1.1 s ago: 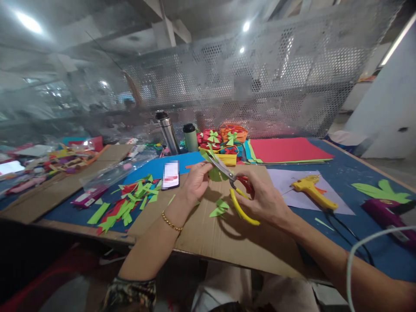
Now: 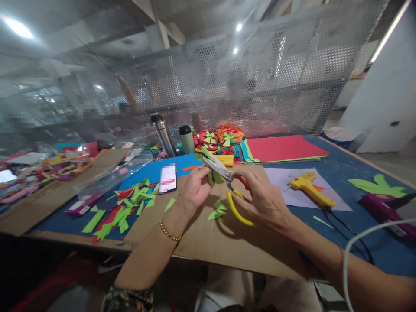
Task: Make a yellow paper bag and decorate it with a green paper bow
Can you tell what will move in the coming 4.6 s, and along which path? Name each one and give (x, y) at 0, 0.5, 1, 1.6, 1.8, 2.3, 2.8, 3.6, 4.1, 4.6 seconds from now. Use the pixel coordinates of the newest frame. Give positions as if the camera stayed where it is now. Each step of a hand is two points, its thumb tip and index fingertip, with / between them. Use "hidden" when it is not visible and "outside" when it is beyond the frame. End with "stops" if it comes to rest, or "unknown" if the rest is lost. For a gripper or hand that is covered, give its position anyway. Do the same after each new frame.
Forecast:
scissors with yellow and red handles: (233, 188) (233, 186) (233, 187) (233, 187) (233, 187) (234, 186) (234, 186) (258, 173) (266, 181) (268, 209)
green paper bow: (213, 169) (214, 170) (214, 171) (214, 171) (214, 170) (215, 171) (216, 172) (218, 169) (211, 173) (208, 192)
left hand: (215, 167)/(210, 166) (215, 167)/(208, 166) (215, 167)/(208, 165) (215, 167)/(210, 163) (215, 167)/(208, 164) (215, 168)/(213, 164) (215, 168)/(211, 165) (221, 168)/(217, 168) (215, 173)/(212, 170) (206, 188)/(214, 170)
right hand: (232, 191)/(231, 176) (235, 188)/(233, 172) (234, 188)/(235, 173) (234, 187)/(234, 173) (234, 187)/(235, 173) (236, 187)/(233, 173) (236, 187)/(233, 173) (242, 173)/(243, 164) (250, 190)/(244, 178) (252, 216)/(253, 215)

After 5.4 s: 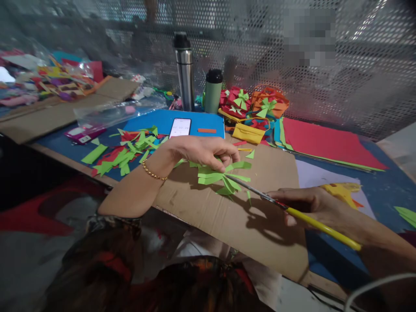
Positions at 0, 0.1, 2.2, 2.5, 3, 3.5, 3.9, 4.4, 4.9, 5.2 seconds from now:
scissors with yellow and red handles: (291, 212) (291, 212) hidden (296, 215) (297, 208) (297, 200) (298, 196) stops
green paper bow: (224, 175) (224, 175) (227, 179) (228, 175) (233, 162) (241, 152) stops
left hand: (225, 174)/(234, 169) (225, 175)/(234, 170) (230, 180)/(241, 176) (231, 172)/(242, 167) (233, 159)/(242, 151) (240, 150)/(244, 140) (243, 150)/(245, 134) (245, 152)/(244, 135) stops

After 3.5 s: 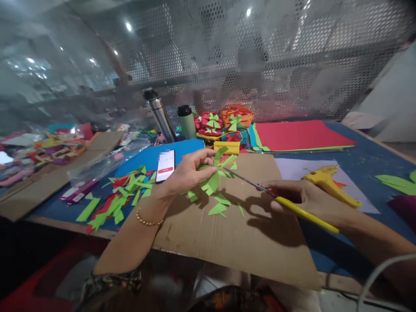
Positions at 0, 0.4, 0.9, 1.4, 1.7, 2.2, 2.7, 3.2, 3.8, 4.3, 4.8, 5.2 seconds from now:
scissors with yellow and red handles: (281, 200) (279, 197) (276, 199) (277, 198) (277, 198) (274, 191) (263, 184) (262, 203) stops
green paper bow: (219, 170) (221, 168) (221, 168) (222, 168) (222, 169) (221, 168) (223, 166) (225, 170) (231, 176) stops
left hand: (217, 169)/(219, 158) (220, 168)/(219, 153) (222, 169)/(218, 154) (223, 170)/(219, 155) (223, 170)/(219, 155) (221, 167)/(217, 154) (221, 163)/(217, 162) (229, 168)/(225, 167) (232, 177)/(224, 184) (233, 174)/(230, 178) (232, 176)/(226, 180) (232, 173)/(226, 181)
right hand: (263, 206)/(255, 196) (260, 203)/(255, 198) (258, 207)/(252, 199) (259, 208)/(252, 198) (260, 206)/(256, 202) (260, 191)/(260, 187) (261, 181)/(268, 182) (219, 172)/(238, 181) (230, 178)/(239, 187) (232, 174)/(238, 182) (230, 173)/(240, 179) (234, 173)/(248, 182)

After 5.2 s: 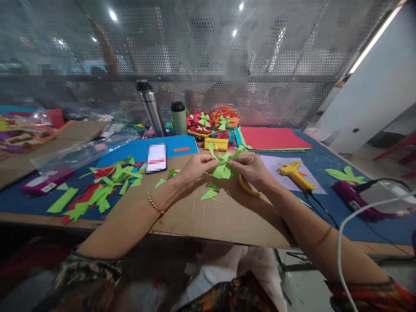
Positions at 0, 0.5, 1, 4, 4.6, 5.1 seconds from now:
green paper bow: (222, 162) (222, 160) (224, 160) (249, 148) (244, 149) (238, 150)
bunch of green paper offcuts: (211, 191) (211, 191) (211, 191) (211, 192) (154, 186) (122, 204)
left hand: (223, 162)/(218, 170) (218, 160)/(215, 167) (217, 160)/(215, 167) (237, 175)/(232, 165) (152, 193)/(165, 186) (217, 203)/(226, 189)
right hand: (225, 161)/(236, 171) (226, 159)/(230, 164) (224, 160)/(229, 167) (240, 150)/(247, 152) (237, 150)/(241, 154) (233, 151)/(237, 156)

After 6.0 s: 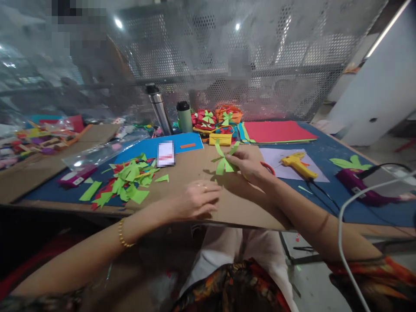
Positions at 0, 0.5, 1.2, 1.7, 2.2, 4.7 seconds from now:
green paper bow: (225, 159) (225, 173) stops
yellow hot glue gun: (298, 165) (298, 165) (298, 165) (297, 159) (295, 161) (250, 145)
left hand: (214, 207)/(222, 197) (190, 186)/(188, 183) (227, 203)/(230, 175) (229, 199)/(229, 174) (221, 183)/(219, 184) (222, 187)/(220, 184)
right hand: (221, 157)/(225, 161) (225, 160)/(229, 153) (247, 167)/(249, 163) (305, 159)/(312, 166) (298, 169)/(310, 173) (253, 154)/(267, 175)

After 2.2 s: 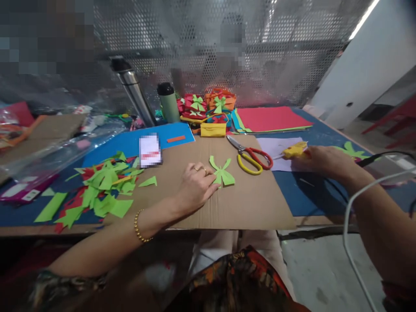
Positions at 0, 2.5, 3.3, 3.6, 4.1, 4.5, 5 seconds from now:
yellow hot glue gun: (296, 152) (259, 142) (247, 155) (245, 156) stops
left hand: (218, 182)/(216, 182) (221, 187)/(217, 182) (230, 204)/(225, 178) (229, 204)/(226, 179) (230, 201)/(221, 181) stops
right hand: (296, 159)/(307, 162) (258, 150)/(271, 171) (249, 166)/(257, 175) (247, 168)/(254, 176) (245, 168)/(250, 174) (244, 168)/(257, 176) (245, 168)/(250, 175)

